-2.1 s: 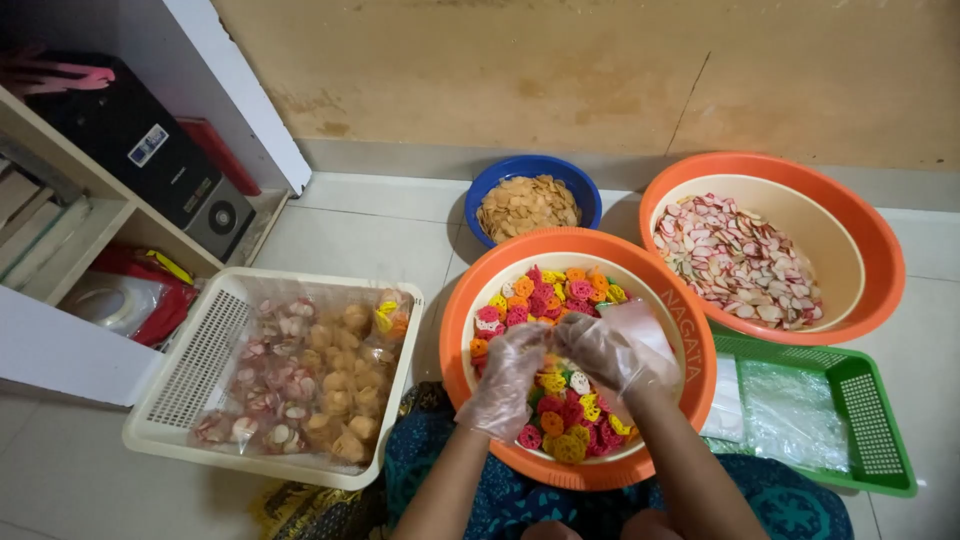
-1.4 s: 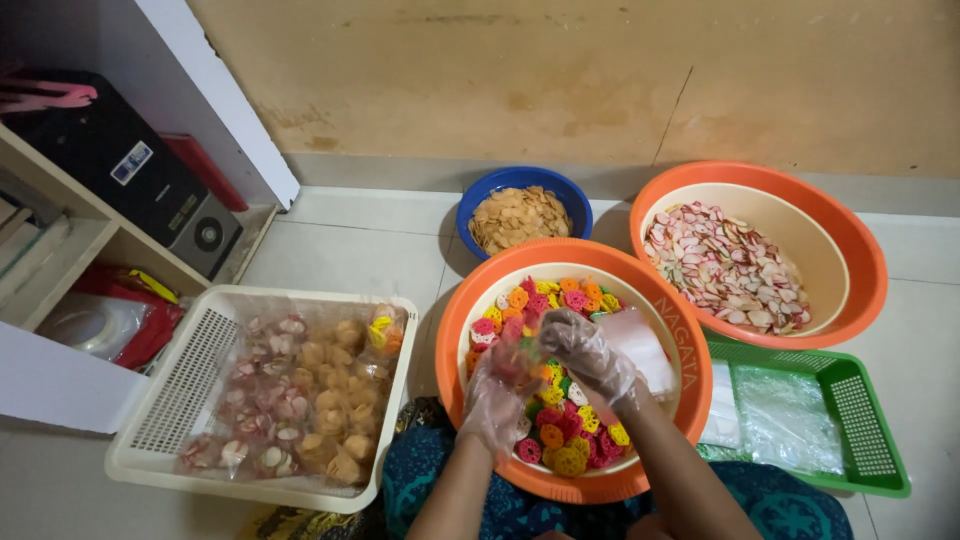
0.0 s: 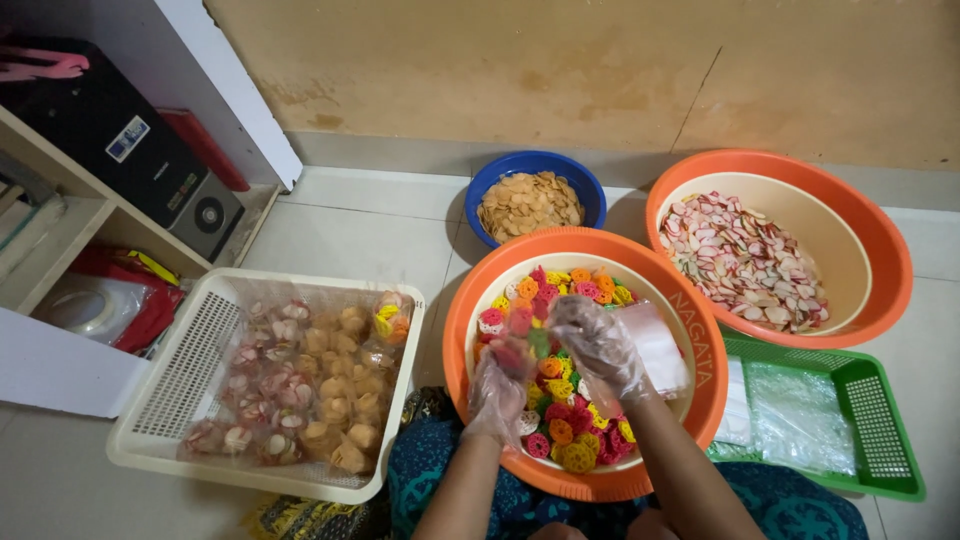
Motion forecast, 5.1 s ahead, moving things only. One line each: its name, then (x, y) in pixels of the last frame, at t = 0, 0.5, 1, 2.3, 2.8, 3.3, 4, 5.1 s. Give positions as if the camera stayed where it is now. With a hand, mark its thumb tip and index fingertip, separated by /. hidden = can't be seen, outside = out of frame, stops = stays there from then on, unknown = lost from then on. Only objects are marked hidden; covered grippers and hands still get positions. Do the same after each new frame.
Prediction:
left hand: (488, 342)/(491, 340) (485, 346)/(490, 337) (485, 345)/(493, 344) (527, 361)/(509, 327) (502, 345)/(501, 344) (525, 359)/(507, 341) (479, 351)/(485, 337) (488, 344)/(490, 339)
right hand: (546, 334)/(547, 332) (565, 392)/(538, 356) (593, 309)/(602, 309) (575, 330)/(548, 334) (544, 339)/(556, 338) (542, 322)/(540, 320) stops

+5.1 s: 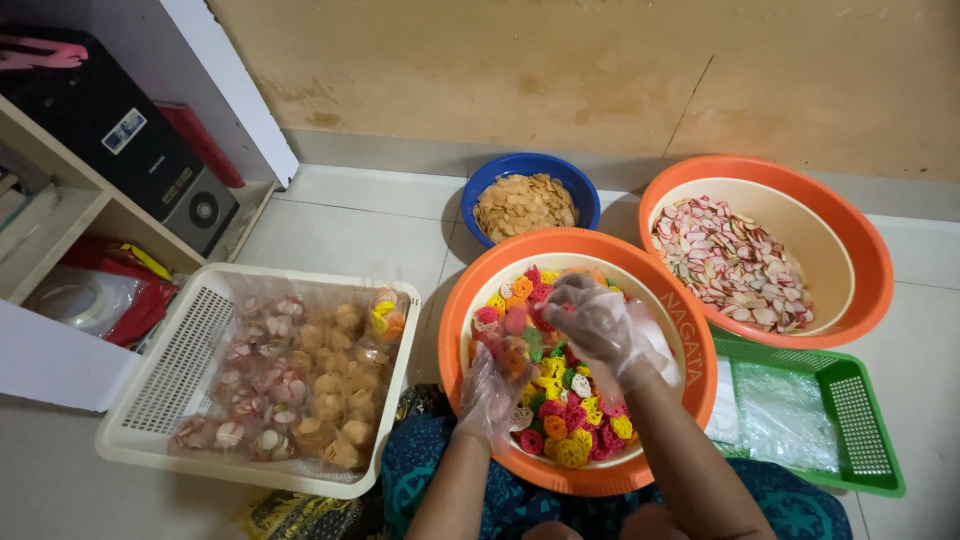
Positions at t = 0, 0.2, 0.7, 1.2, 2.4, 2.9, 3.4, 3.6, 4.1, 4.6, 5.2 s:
left hand: (488, 340)/(489, 336) (486, 340)/(495, 335) (488, 338)/(502, 331) (501, 342)/(505, 336) (476, 335)/(485, 330) (475, 340)/(481, 334) (473, 341)/(481, 336) (475, 337)/(486, 332) (485, 327)/(500, 329) (471, 321)/(500, 319) (476, 330)/(496, 324)
right hand: (545, 313)/(547, 313) (522, 319)/(528, 322) (530, 333)/(546, 349) (529, 360)/(530, 354) (535, 300)/(520, 295) (521, 341)/(516, 332) (538, 325)/(549, 304) (557, 295)/(565, 277) (525, 298)/(531, 307) (564, 294)/(566, 293) (551, 330)/(560, 328)

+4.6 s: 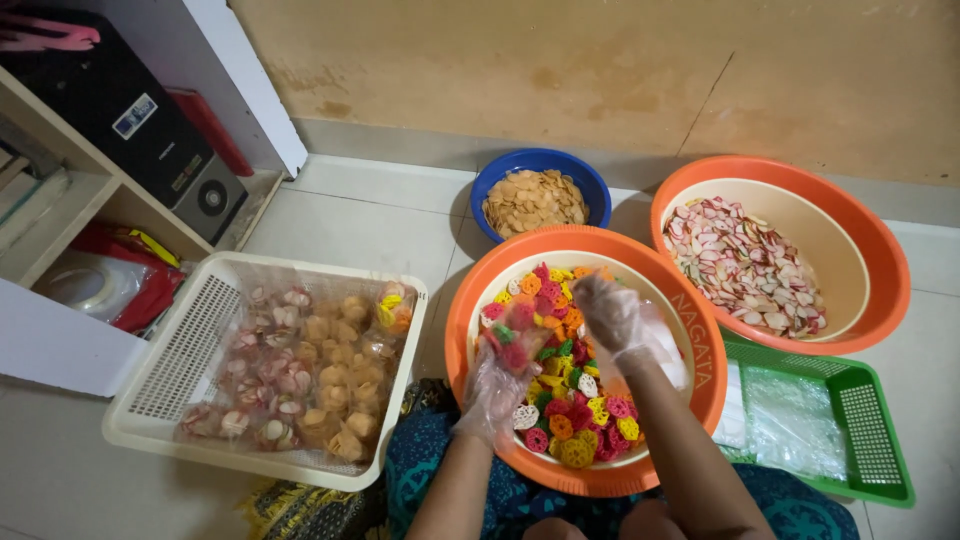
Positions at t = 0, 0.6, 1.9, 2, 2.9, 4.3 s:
left hand: (480, 319)/(508, 318) (484, 328)/(505, 323) (487, 326)/(500, 326) (483, 328)/(495, 326) (486, 326)/(501, 323) (493, 335)/(498, 330)
right hand: (573, 294)/(575, 292) (558, 330)/(567, 328) (547, 305)/(542, 302) (569, 295)/(564, 296) (563, 332)/(567, 320) (553, 335)/(550, 337)

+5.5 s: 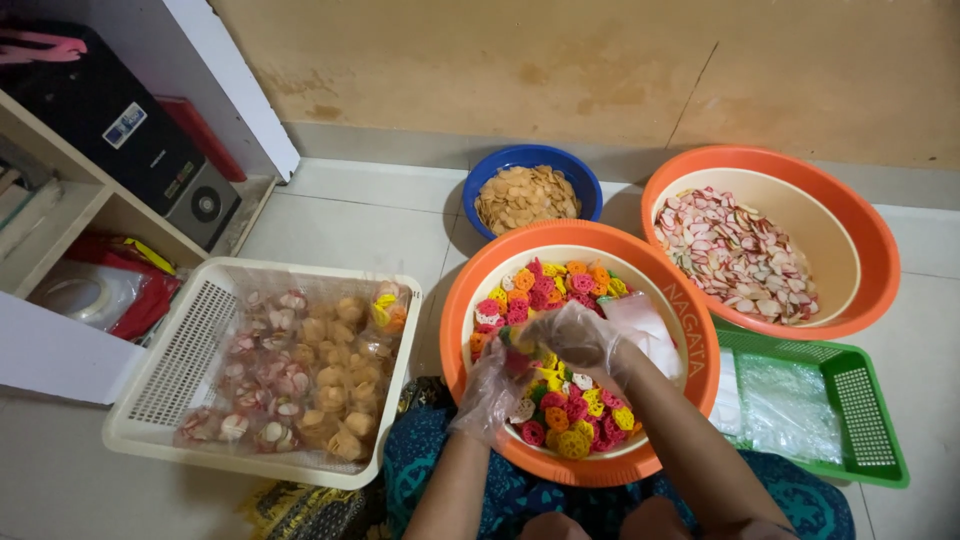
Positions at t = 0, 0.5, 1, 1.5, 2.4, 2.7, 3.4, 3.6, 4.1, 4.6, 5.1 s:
left hand: (498, 330)/(494, 329) (503, 336)/(504, 329) (497, 334)/(497, 332) (478, 328)/(496, 329) (484, 332)/(498, 329) (486, 329)/(499, 330) (490, 327)/(503, 330) (487, 331)/(505, 330) (491, 324)/(504, 322) stops
right hand: (540, 322)/(535, 319) (544, 314)/(537, 310) (547, 314)/(539, 306) (587, 378)/(581, 373) (554, 321)/(557, 316) (545, 315)/(543, 315) (549, 328)/(509, 321) (560, 288)/(545, 285) (585, 360)/(597, 359) (558, 284)/(566, 292) (515, 292)/(519, 293)

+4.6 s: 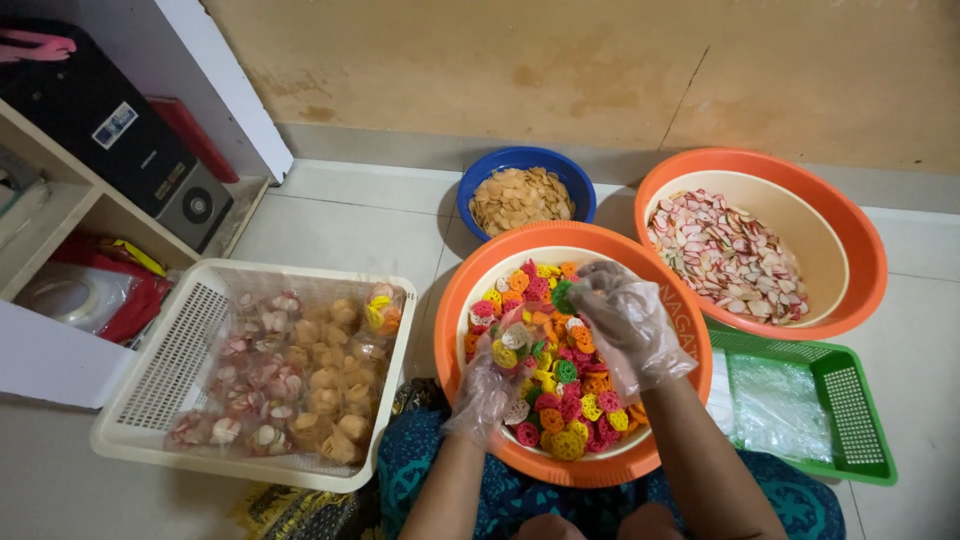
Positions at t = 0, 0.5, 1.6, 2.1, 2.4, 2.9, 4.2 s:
clear plastic bag of colorful flower crackers: (511, 343) (514, 346) (503, 341) (506, 339) (510, 343) (513, 350) (481, 338)
left hand: (491, 336)/(501, 325) (492, 329)/(505, 330) (481, 329)/(499, 326) (490, 333)/(495, 325) (494, 333)/(497, 332) (498, 336)/(501, 329) (465, 334)/(454, 307)
right hand: (552, 285)/(561, 292) (510, 293)/(514, 294) (588, 324)/(585, 322) (568, 304)/(567, 306) (536, 311)/(530, 308) (532, 323)/(516, 314) (483, 326)/(483, 325)

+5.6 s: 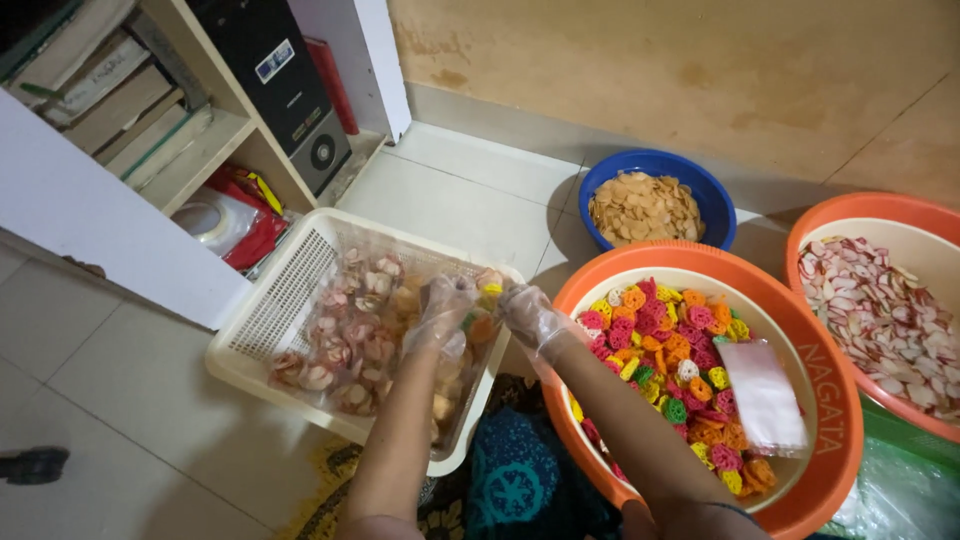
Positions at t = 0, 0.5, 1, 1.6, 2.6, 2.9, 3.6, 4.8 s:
empty clear plastic bag: hidden hidden hidden (767, 383) (689, 422) (684, 420) (686, 428) (715, 450)
left hand: (461, 296)/(465, 296) (489, 309)/(483, 293) (618, 333)/(607, 315) (653, 407)/(646, 379) (619, 377)/(654, 361) (681, 393)/(674, 378) (610, 372)/(626, 372) (706, 407)/(704, 384)
right hand: (509, 303)/(509, 305) (507, 325)/(511, 322) (589, 351)/(591, 328) (747, 461)/(749, 395) (728, 406)/(707, 398) (700, 398)/(692, 397) (724, 399)/(714, 394) (763, 422)/(758, 406)

